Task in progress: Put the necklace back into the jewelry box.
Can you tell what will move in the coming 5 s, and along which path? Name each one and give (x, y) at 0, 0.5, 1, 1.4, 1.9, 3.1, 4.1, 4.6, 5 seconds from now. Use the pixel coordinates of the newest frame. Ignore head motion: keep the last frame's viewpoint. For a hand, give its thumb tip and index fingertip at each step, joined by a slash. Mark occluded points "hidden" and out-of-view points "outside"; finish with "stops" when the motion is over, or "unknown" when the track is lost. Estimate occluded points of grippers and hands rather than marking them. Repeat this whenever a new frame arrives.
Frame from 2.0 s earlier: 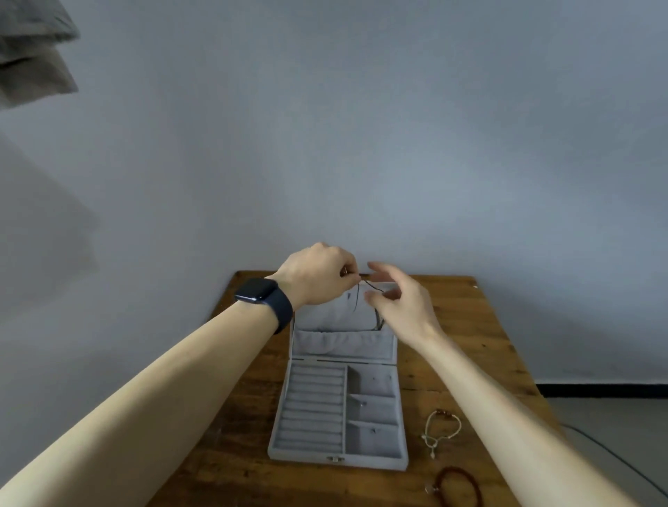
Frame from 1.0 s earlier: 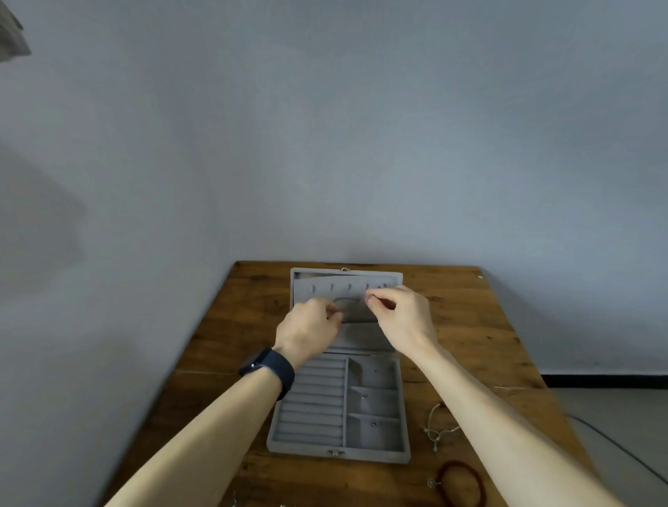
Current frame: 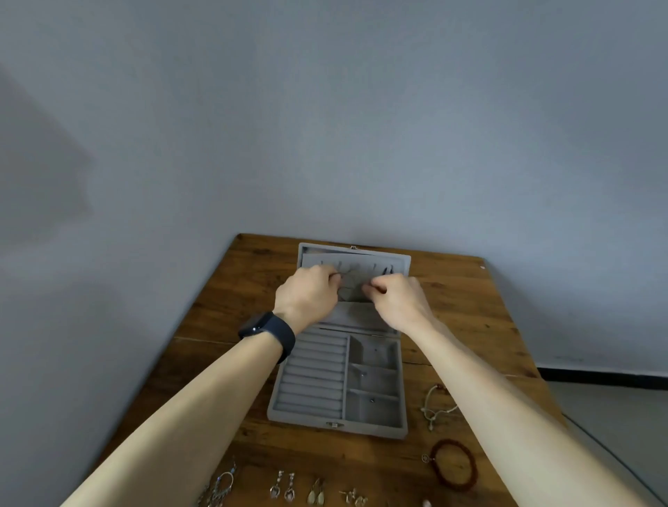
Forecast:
brown cord necklace with pendant: (352, 280) (363, 280) (368, 287) (365, 287) (366, 281) (367, 284) (368, 278) (368, 281) (374, 283)
left hand: (336, 272)/(338, 278) (361, 259)/(357, 258) (376, 258)/(364, 259) (375, 257)/(365, 257) (375, 255)/(363, 248) (344, 284)/(347, 272) (350, 302)/(341, 311) (344, 303)/(342, 299) (335, 305)/(338, 297)
right hand: (365, 284)/(366, 301) (361, 297)/(364, 299) (380, 268)/(379, 273) (383, 269)/(383, 286) (385, 277)/(383, 285) (375, 297)/(377, 287) (364, 294)/(367, 293) (371, 313)/(363, 295) (375, 321)/(369, 298)

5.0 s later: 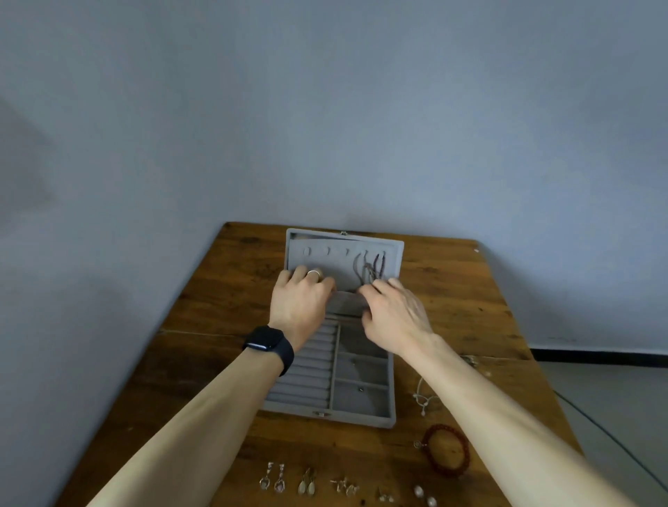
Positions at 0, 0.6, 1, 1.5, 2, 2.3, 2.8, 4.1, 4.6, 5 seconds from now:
gray jewelry box: (336, 327) (334, 324) (335, 327) (335, 326) (333, 327) (334, 328) (334, 339) stops
thin silver chain necklace: hidden hidden hidden hidden hidden (553, 482) (553, 482) (553, 482) (553, 482) outside
left hand: (324, 292)/(327, 284) (302, 251)/(291, 249) (297, 252)/(293, 251) (293, 254)/(288, 248) (287, 251)/(285, 243) (287, 250)/(281, 245) (282, 259)/(275, 252) (421, 439)/(396, 376) outside outside
right hand: (366, 308)/(360, 285) (369, 297)/(380, 268) (362, 287)/(366, 281) (361, 309)/(358, 289) (346, 354)/(344, 341) (333, 408)/(328, 401) (333, 433)/(328, 416) outside outside outside

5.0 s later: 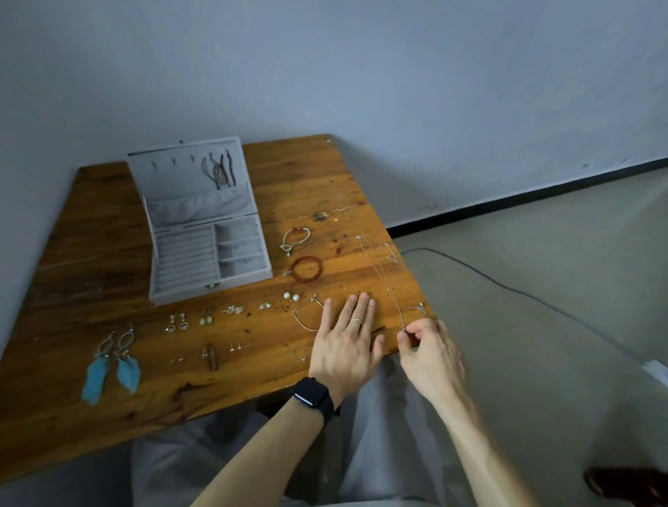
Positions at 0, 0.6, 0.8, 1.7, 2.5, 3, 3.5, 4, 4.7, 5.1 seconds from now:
thin silver chain necklace: (385, 285) (384, 284) (378, 274) (306, 177) (193, 192) (165, 147) (176, 155) (195, 165) (195, 176) (198, 179)
left hand: (381, 335)/(367, 307) (377, 327)/(374, 295) (385, 307)/(390, 280) (248, 194)/(242, 216) (96, 156)/(116, 162) (109, 82)/(122, 93) (170, 104)/(173, 110) (177, 149)/(174, 150) (184, 154)/(166, 152) (185, 163)/(166, 151)
right hand: (403, 334)/(409, 330) (398, 329)/(402, 329) (393, 302)/(398, 302) (330, 148)/(325, 143) (238, 196)/(236, 194) (196, 172)/(197, 173) (163, 118)/(166, 110) (197, 147)/(199, 154) (199, 149)/(206, 161) (196, 175)/(203, 178)

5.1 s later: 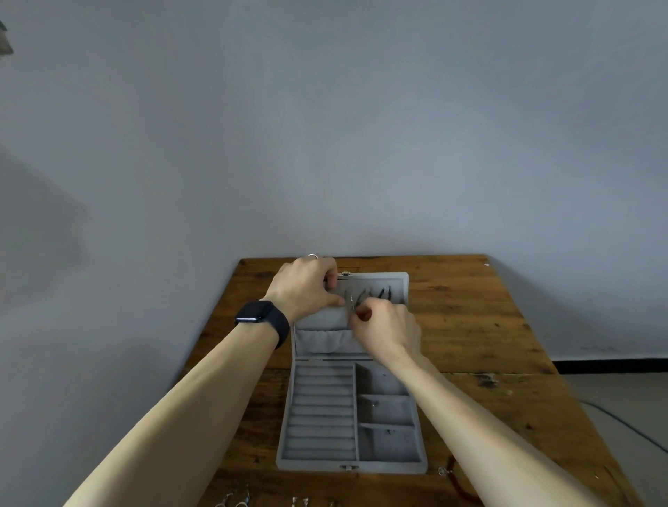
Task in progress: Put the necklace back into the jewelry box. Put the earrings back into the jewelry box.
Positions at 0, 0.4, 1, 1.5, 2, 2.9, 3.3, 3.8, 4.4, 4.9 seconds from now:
blue feather earring: (243, 501) (243, 501) (243, 501) (243, 501) (243, 501) outside outside outside outside outside
blue feather earring: (222, 503) (222, 503) (222, 503) (222, 503) (222, 503) (222, 503) (222, 503) outside outside outside
left hand: (346, 299)/(331, 285) (329, 294)/(332, 265) (288, 376)/(288, 330) outside/(187, 498) outside/(195, 491) outside/(193, 493) outside/(194, 494) (234, 501)/(222, 481) (213, 478)/(211, 463) outside
right hand: (353, 310)/(357, 312) (360, 330)/(361, 328) (346, 412)/(340, 381) outside outside/(252, 498) outside/(241, 492) outside outside outside outside

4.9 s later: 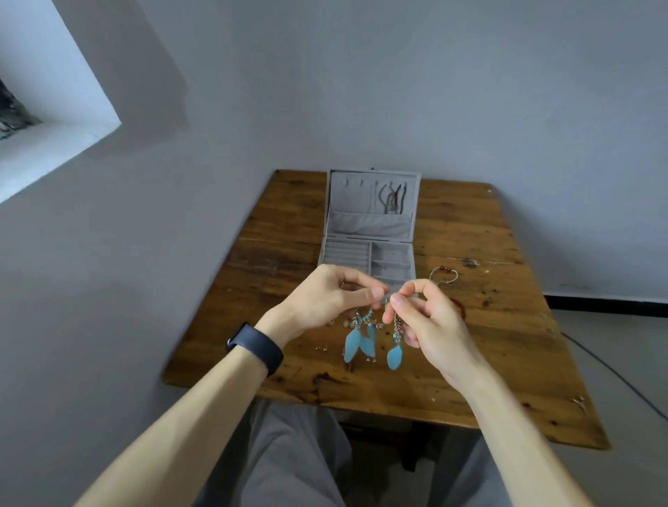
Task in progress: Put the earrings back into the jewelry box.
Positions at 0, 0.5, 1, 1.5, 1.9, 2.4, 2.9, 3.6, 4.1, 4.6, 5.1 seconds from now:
blue feather earring: (396, 341) (391, 324) (376, 296) (357, 250) (353, 212) (351, 196) (347, 194) (342, 201) (356, 201) (341, 199) (340, 198)
blue feather earring: (359, 335) (352, 313) (334, 287) (333, 241) (331, 204) (329, 211) (329, 214) stops
left hand: (383, 288)/(386, 290) (371, 280)/(377, 282) (357, 255)/(364, 249) (350, 213)/(351, 214) (339, 176)/(335, 166) (340, 191)/(331, 189) (339, 193)/(327, 187) (337, 189)/(327, 184) (337, 191)/(327, 186) (337, 190)/(323, 182) (337, 193)/(327, 187)
right hand: (394, 296)/(394, 295) (380, 291)/(369, 293) (366, 264)/(358, 267) (354, 221)/(351, 220) (351, 186)/(347, 189) (347, 181)/(346, 186) (347, 185)/(345, 189) (345, 187)/(342, 192) (357, 201)/(358, 194) (348, 209)/(347, 206) (352, 218)/(352, 208)

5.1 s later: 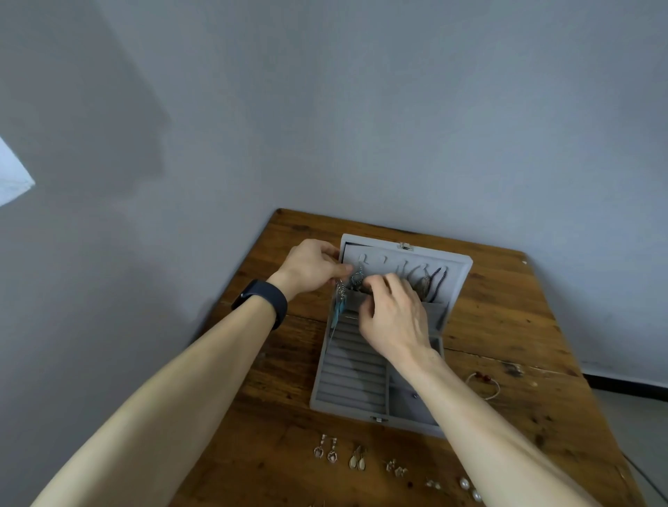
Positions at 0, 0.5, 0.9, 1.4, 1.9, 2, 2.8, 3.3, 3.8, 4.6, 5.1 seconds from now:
blue feather earring: (358, 277) (359, 278) (355, 279) (365, 282) (381, 285) (381, 285) hidden hidden hidden hidden hidden
blue feather earring: (339, 301) (336, 304) (337, 304) (356, 306) (418, 382) (424, 393) (441, 421) (443, 416) (466, 396) (445, 390) hidden
left hand: (354, 268)/(340, 254) (351, 268)/(339, 253) (352, 268)/(339, 251) (363, 270)/(356, 271) (404, 305)/(393, 315) (405, 319)/(396, 328) (423, 327)/(413, 330) (417, 318)/(412, 326) (425, 304)/(421, 313) (414, 310)/(413, 297) (398, 268)/(391, 270)
right hand: (370, 301)/(370, 287) (373, 301)/(374, 294) (365, 300)/(363, 299) (375, 301)/(369, 290) (409, 343)/(402, 327) (421, 359)/(410, 340) (429, 369)/(404, 368) (431, 353)/(418, 345) (447, 337)/(433, 340) (430, 330)/(420, 325) (402, 275)/(396, 276)

